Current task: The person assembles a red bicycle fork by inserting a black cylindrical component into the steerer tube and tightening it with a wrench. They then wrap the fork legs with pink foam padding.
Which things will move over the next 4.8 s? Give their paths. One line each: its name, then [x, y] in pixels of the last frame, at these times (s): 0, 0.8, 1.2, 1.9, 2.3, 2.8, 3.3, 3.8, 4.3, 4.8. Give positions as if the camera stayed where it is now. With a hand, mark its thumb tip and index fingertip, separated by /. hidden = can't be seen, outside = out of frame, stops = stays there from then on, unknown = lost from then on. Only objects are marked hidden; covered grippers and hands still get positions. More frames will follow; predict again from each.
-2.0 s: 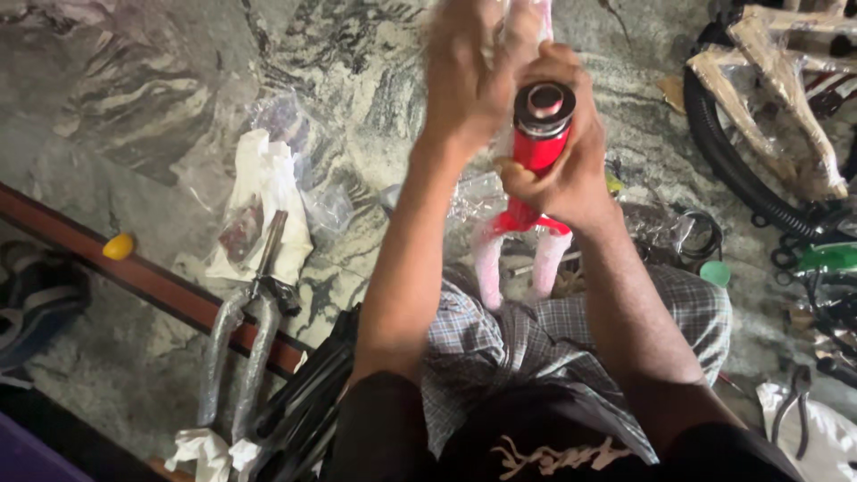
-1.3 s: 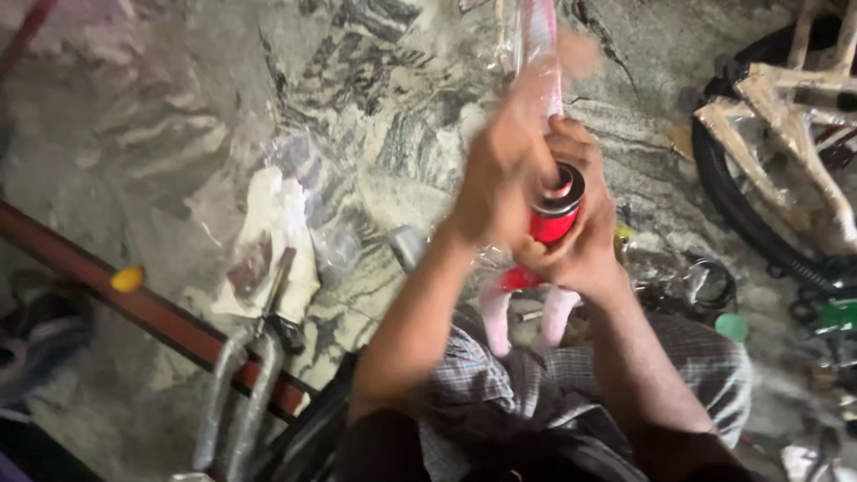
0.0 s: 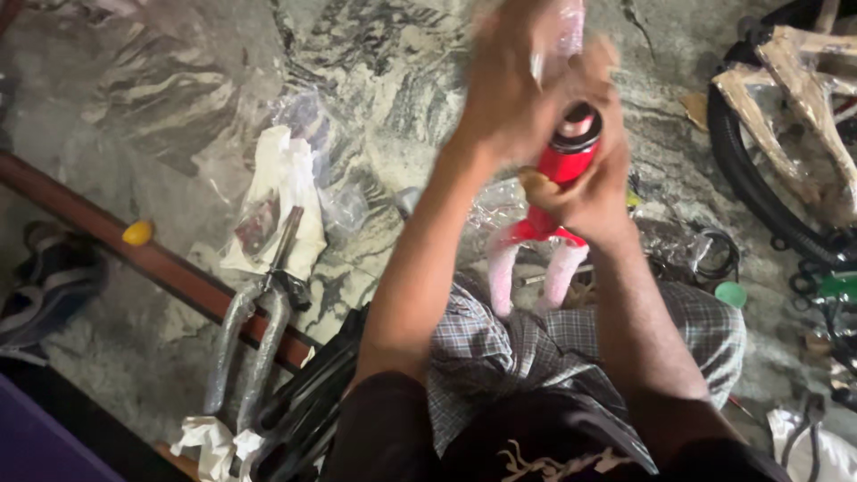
red bicycle frame: [562, 166] [555, 161] [558, 167] [554, 155] [564, 157] [556, 139] [555, 136] [553, 152] [552, 137] [547, 142]
red fork with pink wrapped legs: [541, 232] [543, 223] [544, 230] [545, 220] [558, 219] [556, 207] stops
black threaded headset ring: [577, 127] [567, 111] [571, 118] [565, 103] [583, 97] [584, 75] [571, 87] [576, 88] [566, 81] [560, 89]
left hand: [598, 79]/outside [535, 147]/[552, 42] [537, 126]/[558, 41] [519, 102]/[552, 57] [553, 171]/[529, 121] [565, 190]/[531, 158] [567, 188]/[531, 158] [568, 191]/[528, 155] [564, 187]/[524, 153] [562, 191]/[522, 155]
right hand: [532, 179]/[559, 107] [647, 130]/[645, 84] [652, 122]/[629, 81] [618, 137]/[632, 87] [556, 113]/[568, 59] [553, 82]/[570, 39] [564, 118]/[558, 77] [538, 98]/[564, 49] [544, 114]/[555, 58] [544, 120]/[554, 65]

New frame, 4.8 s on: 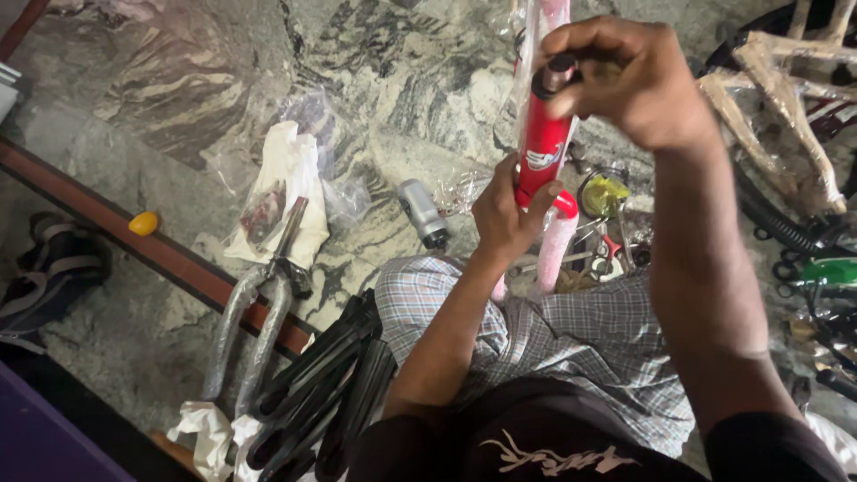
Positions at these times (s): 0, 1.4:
right hand: [539, 109]/[548, 57] [568, 94]/[556, 49]

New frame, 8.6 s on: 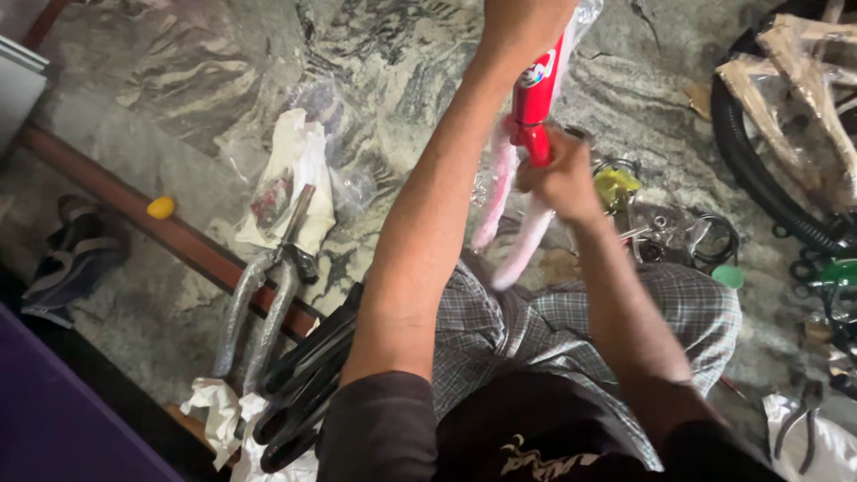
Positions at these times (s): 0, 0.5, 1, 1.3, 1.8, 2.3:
red bicycle frame: hidden [539, 86] [559, 83] [560, 115] [538, 120] [538, 120]
red fork with pink wrapped legs: [530, 138] [536, 142] [587, 161] [604, 157] stops
right hand: [525, 170]/[515, 127] [552, 183]/[524, 157] [559, 205]/[562, 165] [586, 226]/[598, 186] [759, 235]/[769, 220] [757, 234]/[751, 223]

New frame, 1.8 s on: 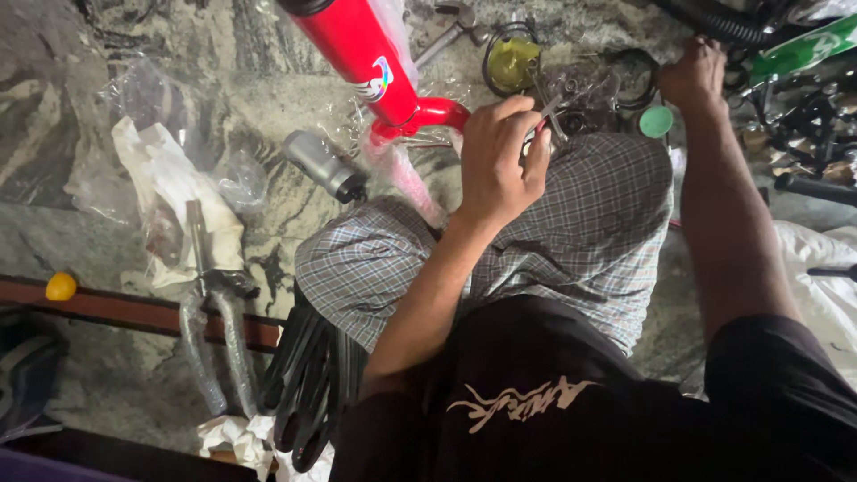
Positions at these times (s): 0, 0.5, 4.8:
red bicycle frame: [359, 56] [359, 56] outside
red fork with pink wrapped legs: [418, 118] [418, 118] [385, 159]
left hand: [547, 135]/[539, 115] [535, 134]/[543, 116] [410, 10]/outside
right hand: [673, 59]/[680, 36] [670, 60]/[661, 49] unknown

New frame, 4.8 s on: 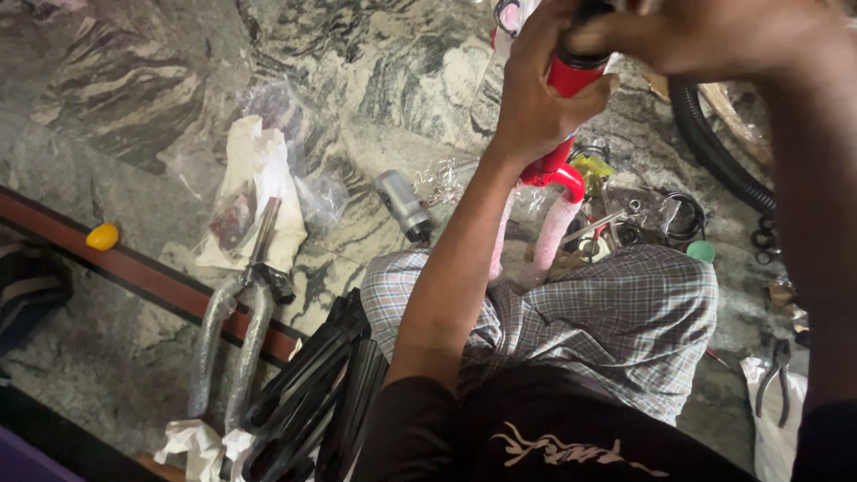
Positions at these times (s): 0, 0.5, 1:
red bicycle frame: [568, 83] [559, 84] [548, 83]
black headset locknut: hidden [578, 27] [558, 44]
left hand: [610, 82]/[587, 9] [599, 77]/[574, 10] [592, 75]/[562, 8]

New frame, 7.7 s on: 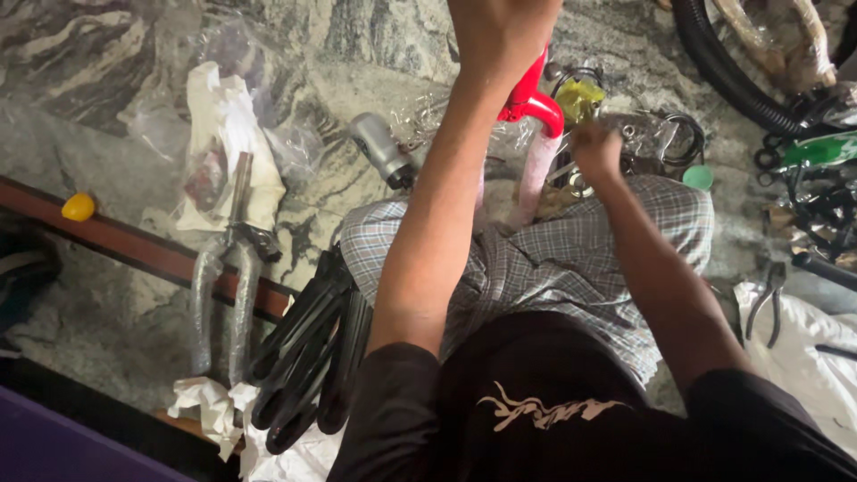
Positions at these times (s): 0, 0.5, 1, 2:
right hand: [573, 130]/[572, 127] [555, 164]/[559, 166] [530, 161]/[538, 151] [548, 120]/[555, 120]

